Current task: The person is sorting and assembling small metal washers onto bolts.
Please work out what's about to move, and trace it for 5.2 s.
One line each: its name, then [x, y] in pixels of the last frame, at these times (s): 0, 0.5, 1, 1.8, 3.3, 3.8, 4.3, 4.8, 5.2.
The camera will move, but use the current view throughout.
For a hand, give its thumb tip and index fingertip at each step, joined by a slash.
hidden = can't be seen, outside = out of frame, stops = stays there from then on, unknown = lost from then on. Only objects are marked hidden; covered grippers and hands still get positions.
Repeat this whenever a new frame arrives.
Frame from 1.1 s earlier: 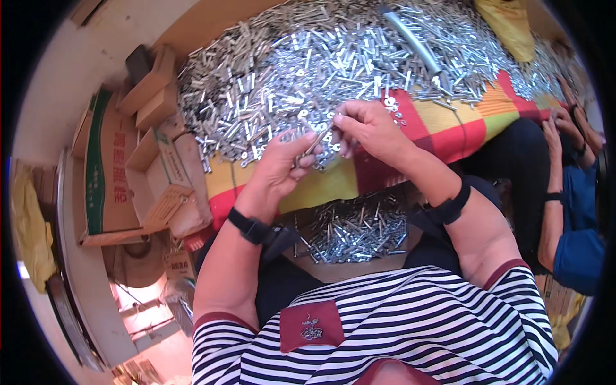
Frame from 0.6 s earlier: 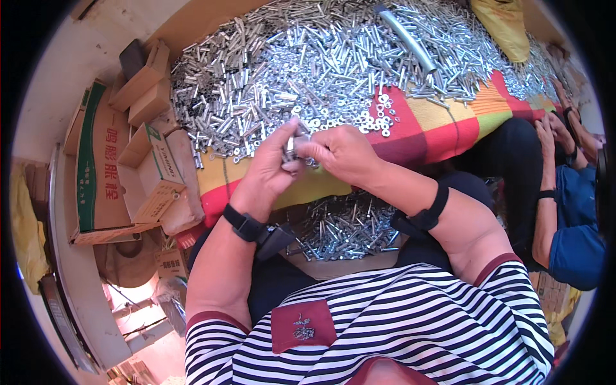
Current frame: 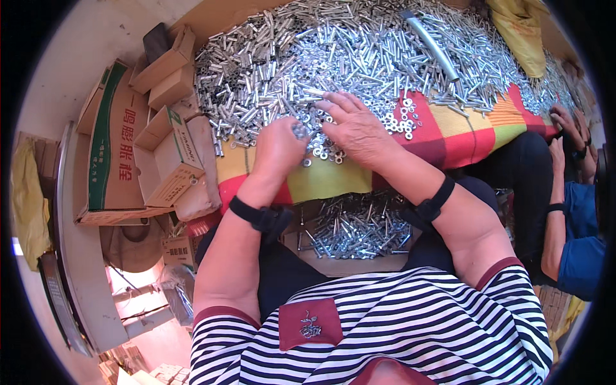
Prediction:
handful of small metal fasteners: [299, 130] [307, 136] [330, 125] [330, 138] hidden [328, 114] [284, 91] [266, 96] [248, 101]
silver bolt: hidden [359, 108] [378, 116] [368, 102] hidden hidden hidden hidden hidden
left hand: [306, 135]/[297, 130] [317, 117]/[314, 123] [326, 107]/[325, 110] [336, 121]/[337, 124] [346, 113]/[364, 108] [329, 95]/[329, 103] [297, 83]/[295, 85] [305, 101]/[301, 96] [296, 88]/[294, 89]
right hand: [334, 133]/[332, 127] [354, 113]/[365, 107] [378, 94]/[379, 106] [381, 89]/[377, 96] [328, 130]/[334, 104] [295, 201]/[300, 182] [269, 208]/[279, 193] [268, 215]/[272, 205] [260, 258]/[266, 255]

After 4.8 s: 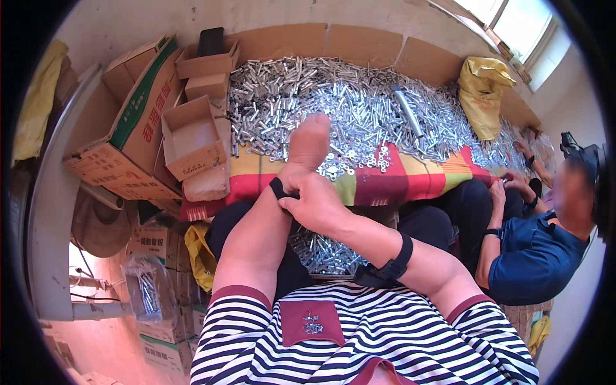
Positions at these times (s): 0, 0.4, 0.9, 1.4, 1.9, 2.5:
handful of small metal fasteners: [294, 119] [287, 116] [276, 111] [346, 139] [380, 113] [285, 136]
left hand: [321, 130]/[321, 125] [313, 121]/[311, 122] [278, 82]/[277, 92] [357, 104]/[356, 113] [403, 116]/[396, 118] [289, 113]/[288, 119]
right hand: [286, 199]/[290, 192] [280, 226]/[285, 225] [324, 153]/[316, 152] [302, 217]/[295, 211] [305, 244]/[289, 230] [311, 229]/[301, 234]

